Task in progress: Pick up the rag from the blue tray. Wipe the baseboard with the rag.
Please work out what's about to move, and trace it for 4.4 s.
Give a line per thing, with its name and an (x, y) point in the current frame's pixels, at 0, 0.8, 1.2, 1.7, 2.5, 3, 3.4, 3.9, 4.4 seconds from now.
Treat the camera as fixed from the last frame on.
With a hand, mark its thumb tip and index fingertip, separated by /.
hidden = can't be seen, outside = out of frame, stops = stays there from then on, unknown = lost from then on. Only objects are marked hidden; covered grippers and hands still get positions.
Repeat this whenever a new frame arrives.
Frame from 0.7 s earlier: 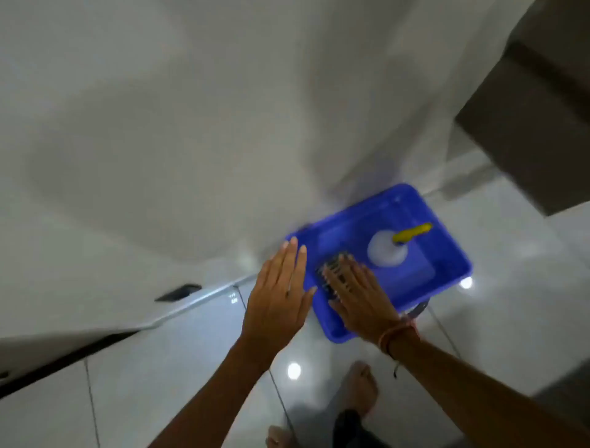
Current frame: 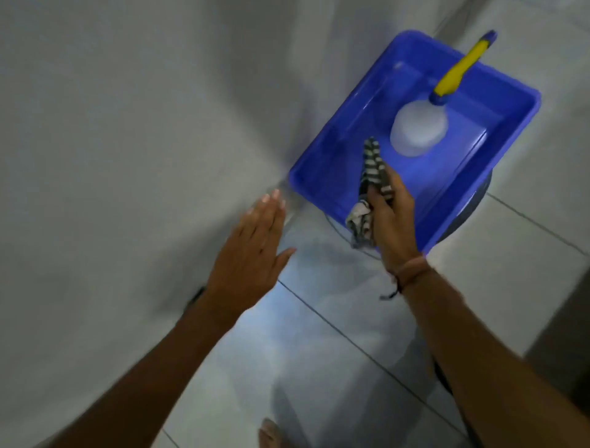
black and white checkered rag: (370, 192) (297, 215) (290, 225) (259, 263) (295, 216) (289, 226) (225, 314) (238, 297) (244, 290)
left hand: (293, 236)/(271, 203) (248, 249)/(267, 229) (250, 251)/(270, 230) (253, 249)/(274, 226) (238, 258)/(252, 235) (240, 258)/(246, 236) (211, 298)/(201, 279) (199, 322)/(180, 305) (191, 318)/(182, 311)
right hand: (375, 191)/(376, 168) (301, 216)/(303, 209) (283, 224)/(299, 214) (251, 260)/(271, 249) (289, 211)/(305, 202) (293, 217)/(302, 207) (212, 320)/(233, 296) (217, 304)/(245, 282) (224, 295)/(254, 273)

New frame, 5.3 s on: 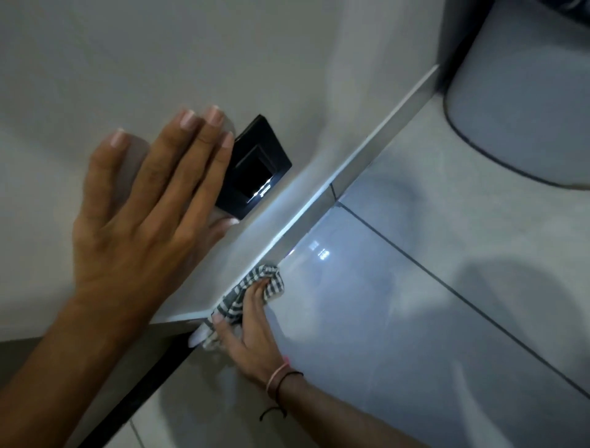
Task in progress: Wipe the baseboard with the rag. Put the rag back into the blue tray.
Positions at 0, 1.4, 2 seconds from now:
black and white checkered rag: (242, 297) (555, 228) outside
left hand: (229, 205)/(199, 130) outside/(398, 87) outside
right hand: (215, 311)/(255, 272) outside/(522, 168) outside

